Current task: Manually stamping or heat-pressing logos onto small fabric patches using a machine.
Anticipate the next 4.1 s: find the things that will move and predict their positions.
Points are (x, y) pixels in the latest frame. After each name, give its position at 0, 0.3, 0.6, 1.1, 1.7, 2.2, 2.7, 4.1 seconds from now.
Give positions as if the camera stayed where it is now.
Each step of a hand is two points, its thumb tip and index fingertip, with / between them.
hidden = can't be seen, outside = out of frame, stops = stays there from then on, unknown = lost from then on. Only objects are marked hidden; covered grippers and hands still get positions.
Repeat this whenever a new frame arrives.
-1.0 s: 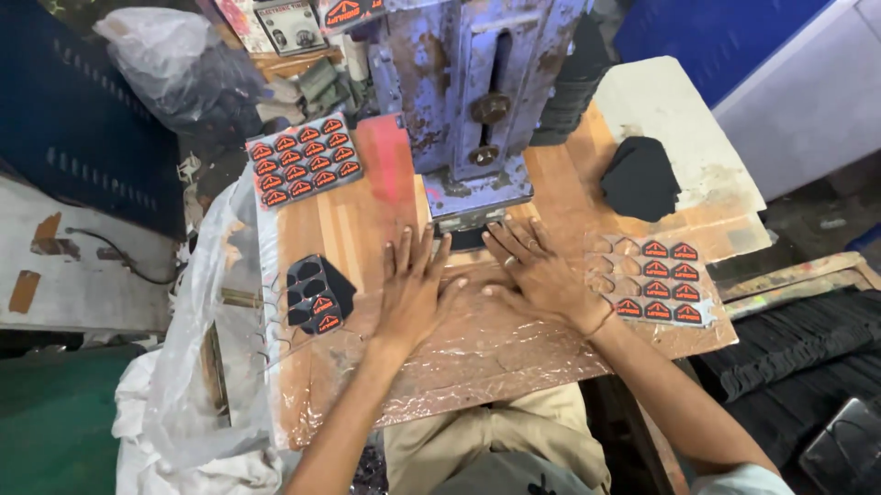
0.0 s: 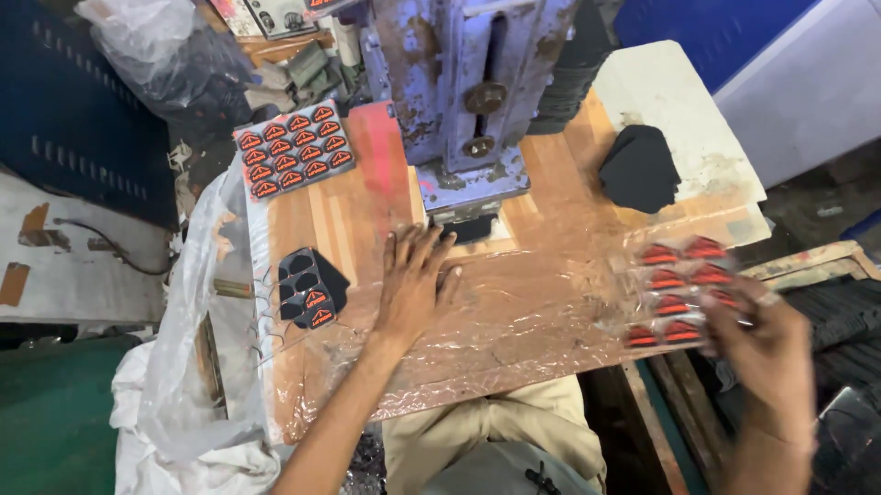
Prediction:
clear sheet with many orange logos: (674, 292) (477, 261) (482, 213) (493, 214) (500, 211) (500, 211) (500, 211) (465, 228)
nearly empty clear logo sheet: (293, 302) (293, 302) (293, 302) (293, 302) (361, 319) (420, 334) (483, 453) (630, 274)
black fabric patch: (312, 286) (312, 286) (312, 286) (312, 286) (331, 288) (440, 297) (436, 311) hidden
black fabric patch: (468, 230) (468, 230) (468, 230) (468, 230) (468, 230) (468, 230) (468, 230) (429, 232)
left hand: (458, 275)/(450, 239) (458, 279)/(449, 235) (460, 272)/(446, 233) (462, 273)/(443, 230) (350, 279)/(337, 249) (432, 295)/(420, 286) (421, 267)/(433, 278) (451, 237)/(424, 185)
right hand: (705, 296)/(708, 291) (520, 271)/(507, 246) (519, 197)/(514, 197) (525, 199)/(517, 188) (560, 262)/(557, 235) (463, 313)/(454, 281) (508, 441)/(508, 430) (649, 210)/(661, 175)

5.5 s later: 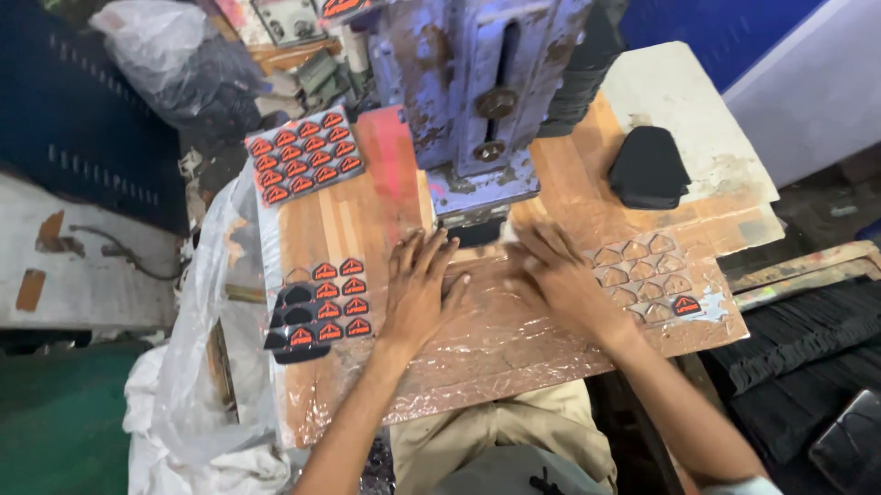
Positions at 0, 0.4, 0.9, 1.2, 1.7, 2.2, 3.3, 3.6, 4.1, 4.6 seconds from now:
clear sheet with many orange logos: (321, 302) (321, 302) (321, 302) (321, 302) (321, 302) (321, 302) (321, 302) (321, 302) (298, 342) (461, 317)
nearly empty clear logo sheet: (641, 279) (677, 300) (408, 258) (421, 223) (415, 222) (408, 219) stops
black fabric patch: (299, 327) (299, 327) (299, 327) (299, 327) (299, 327) (299, 327) (299, 327) (299, 327) (266, 370) (450, 311)
left hand: (466, 278)/(452, 240) (465, 280)/(453, 242) (463, 282)/(457, 253) (467, 278)/(457, 239) (473, 280)/(454, 237) (472, 279)/(451, 233) (473, 281)/(450, 233) (467, 287)/(446, 241) (292, 376)/(259, 364) (413, 268)/(411, 246)
right hand: (514, 279)/(521, 245) (746, 324)/(748, 319) (452, 253)/(439, 241) (502, 216)/(505, 201) (484, 227)/(493, 229) (493, 262)/(497, 239) (494, 268)/(495, 229) (502, 275)/(500, 236) (526, 358)/(525, 304) (506, 303)/(479, 287)

